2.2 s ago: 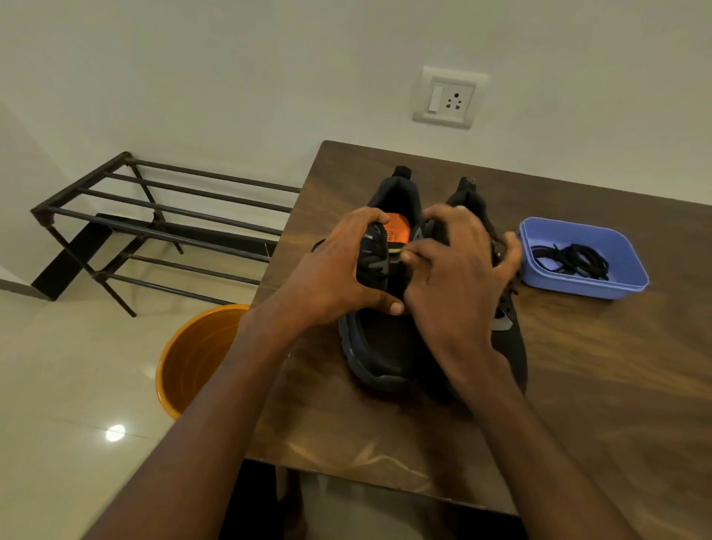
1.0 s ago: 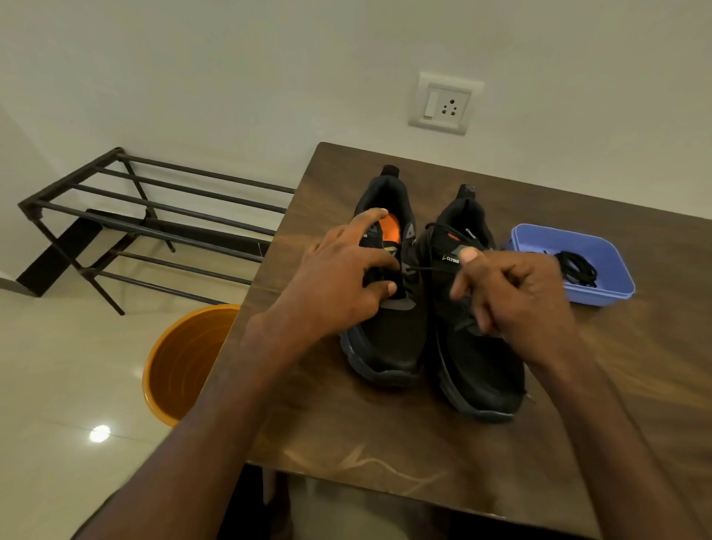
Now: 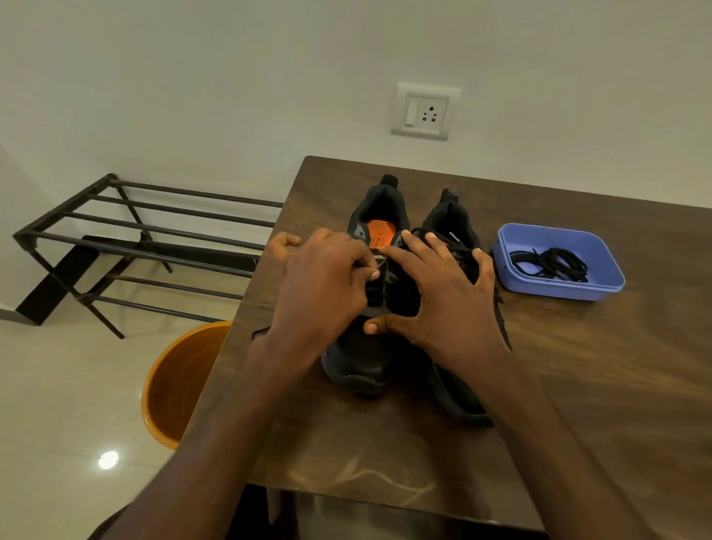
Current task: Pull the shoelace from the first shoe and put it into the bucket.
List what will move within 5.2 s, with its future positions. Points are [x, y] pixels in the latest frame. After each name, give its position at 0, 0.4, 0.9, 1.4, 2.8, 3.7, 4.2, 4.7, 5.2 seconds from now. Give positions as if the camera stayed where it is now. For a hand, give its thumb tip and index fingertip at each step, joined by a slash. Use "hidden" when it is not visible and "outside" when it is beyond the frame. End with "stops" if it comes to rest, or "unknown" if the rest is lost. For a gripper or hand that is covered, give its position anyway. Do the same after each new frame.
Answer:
black shoelace: [372, 274] [368, 272] [367, 267] [330, 240] [366, 268] [399, 263] [402, 258] [409, 260] [411, 261]
left hand: [368, 263]/[371, 264] [367, 269]/[370, 263] [365, 273]/[376, 255] [318, 206]/[331, 216] [372, 318]/[383, 251] [378, 324]/[368, 223] stops
right hand: [362, 317]/[385, 238] [359, 317]/[384, 239] [359, 315]/[385, 237] [359, 317]/[384, 234] [369, 277]/[365, 269] [404, 259]/[406, 229] [417, 256]/[416, 225] [422, 259]/[422, 220] [423, 256]/[424, 216]

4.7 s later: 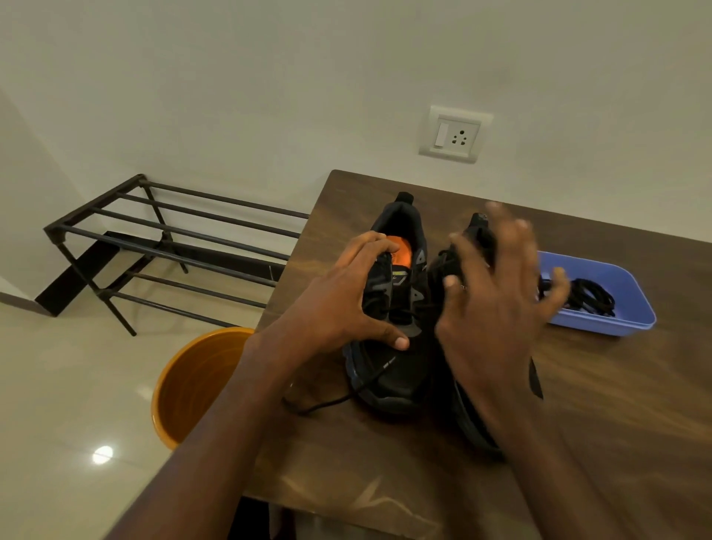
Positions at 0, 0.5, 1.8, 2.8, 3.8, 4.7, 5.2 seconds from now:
black shoelace: [439, 284] [442, 285] [469, 302] [393, 289] [400, 294] [391, 276] [365, 284]
left hand: [404, 343]/[399, 244] [404, 344]/[399, 242] [406, 343]/[404, 256] [399, 281]/[400, 279] [404, 284]/[405, 290] [396, 281]/[395, 266] [360, 218]/[372, 231]
right hand: [454, 284]/[456, 245] [454, 281]/[459, 241] [507, 265]/[510, 280] [391, 347]/[408, 269] [388, 343]/[414, 261] stops

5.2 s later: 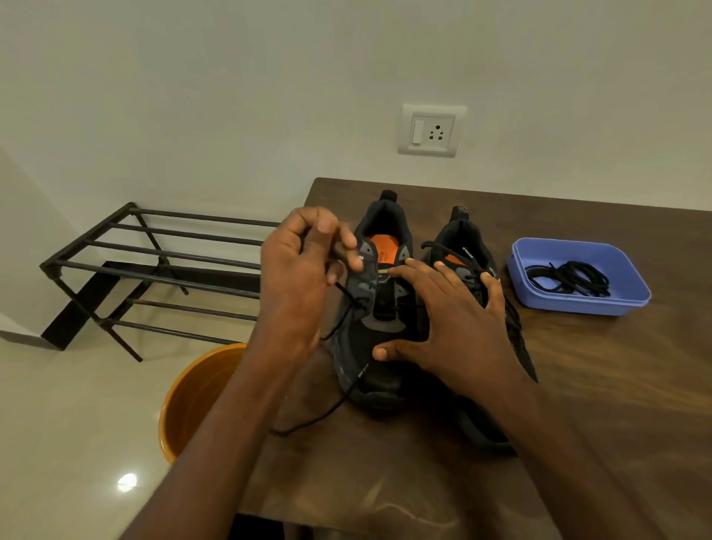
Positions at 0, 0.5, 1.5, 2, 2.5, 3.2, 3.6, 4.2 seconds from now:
black shoelace: [343, 289] [376, 292] [369, 286] [366, 308] [345, 291] [351, 292] [343, 303] [329, 341]
left hand: [331, 225]/[344, 236] [382, 291]/[379, 293] [367, 281]/[377, 279] [374, 306]/[385, 296] [341, 245]/[356, 253] [353, 261]/[365, 267] [356, 285]/[363, 283] [332, 310]/[368, 271]
right hand: [371, 346]/[392, 260] [368, 344]/[391, 259] [368, 343]/[392, 260] [367, 344]/[390, 260] [370, 344]/[392, 259] [369, 344]/[391, 259] [370, 340]/[386, 266] [379, 304]/[379, 298]

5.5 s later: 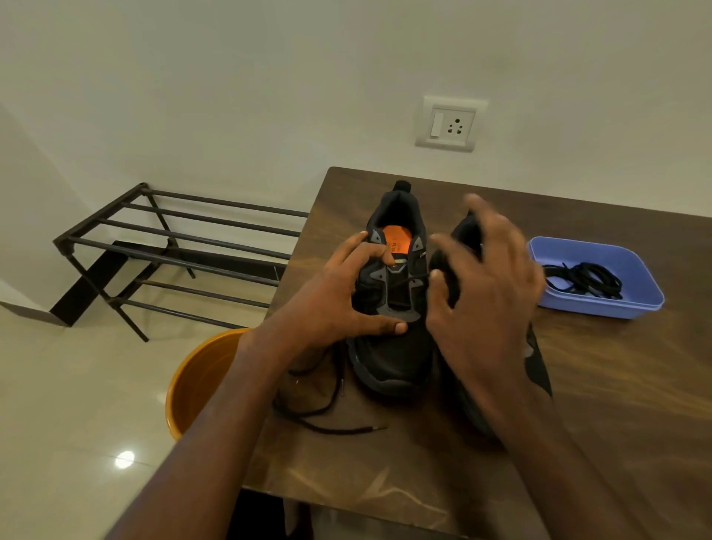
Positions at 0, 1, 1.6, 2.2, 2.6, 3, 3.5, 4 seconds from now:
black shoelace: [328, 384] [329, 380] [329, 380] [328, 381] [430, 286] [398, 301] [410, 294] [429, 304]
left hand: [400, 329]/[397, 263] [400, 328]/[394, 263] [399, 327]/[394, 262] [400, 327]/[394, 260] [401, 327]/[396, 263] [397, 324]/[393, 264] [400, 326]/[390, 267] [424, 338]/[407, 252]
right hand: [433, 279]/[435, 247] [464, 257]/[458, 246] [456, 267]/[470, 232] [451, 266]/[453, 235] [463, 265]/[459, 252] [402, 296]/[399, 286] [417, 270]/[419, 268] [432, 306]/[425, 283]

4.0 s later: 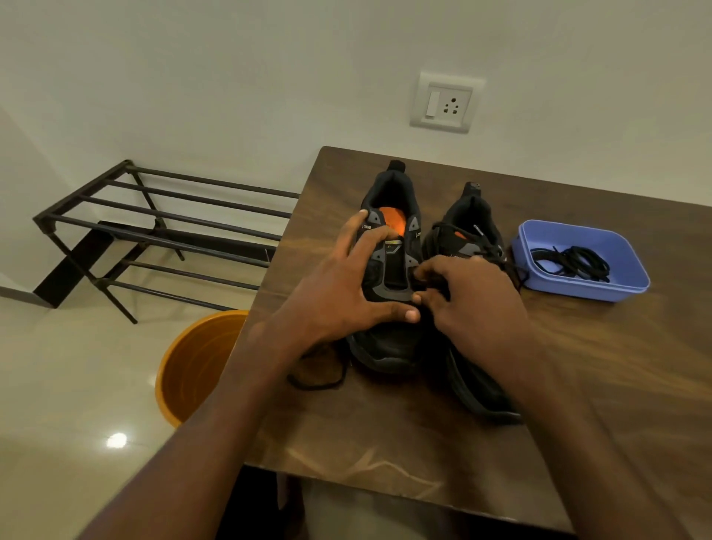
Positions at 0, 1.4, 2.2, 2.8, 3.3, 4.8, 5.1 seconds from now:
black shoelace: [421, 284] [508, 215] [435, 275] [422, 272] [558, 199] [487, 182] [406, 204]
left hand: [415, 317]/[400, 231] [412, 320]/[398, 237] [411, 319]/[398, 238] [408, 318]/[398, 239] [408, 318]/[398, 237] [489, 311]/[495, 283] [356, 214]/[371, 212]
right hand: [423, 286]/[416, 263] [522, 211]/[518, 200] [422, 284]/[425, 280] [397, 289]/[416, 272] [542, 200]/[527, 195] [514, 171]/[500, 170] [435, 207]/[425, 214]

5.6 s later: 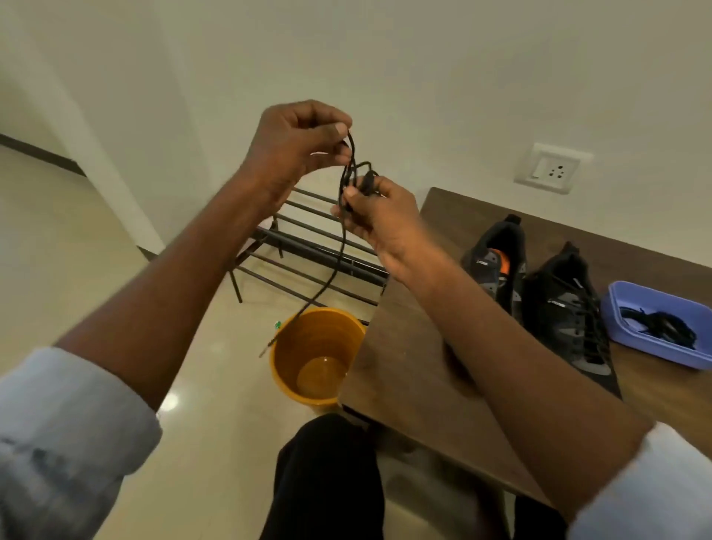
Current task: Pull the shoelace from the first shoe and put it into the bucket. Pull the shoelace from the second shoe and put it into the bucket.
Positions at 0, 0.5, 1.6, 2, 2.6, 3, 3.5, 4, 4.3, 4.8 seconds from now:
black shoe with orange insole: [489, 287] [489, 287] [510, 304] [529, 317] [536, 319] stops
black shoe with orange insole: [570, 321] [570, 321] [573, 333] [577, 340] [571, 344] stops
black shoelace: [350, 184] [308, 319] hidden hidden hidden hidden hidden hidden hidden hidden
black shoelace: [584, 321] [584, 321] [584, 321] [584, 321] [575, 313] [580, 307] [576, 320] [566, 311] [570, 306] [592, 287]
left hand: [339, 138]/[344, 133] [295, 322]/[297, 316] [533, 334]/[507, 280] [529, 307]/[515, 268] [583, 279]/[578, 284] [558, 212]/[554, 228] [552, 282]/[532, 270] [569, 291]/[576, 290] [552, 268]/[558, 274] [583, 239]/[580, 223]
right hand: [351, 196]/[347, 189] [312, 332]/[312, 324] [558, 329]/[580, 304] [602, 315]/[607, 297] [590, 313]/[585, 305] [587, 311]/[585, 314] [692, 325]/[675, 325] [558, 316]/[573, 282] [548, 325]/[570, 286] [556, 317]/[576, 290]

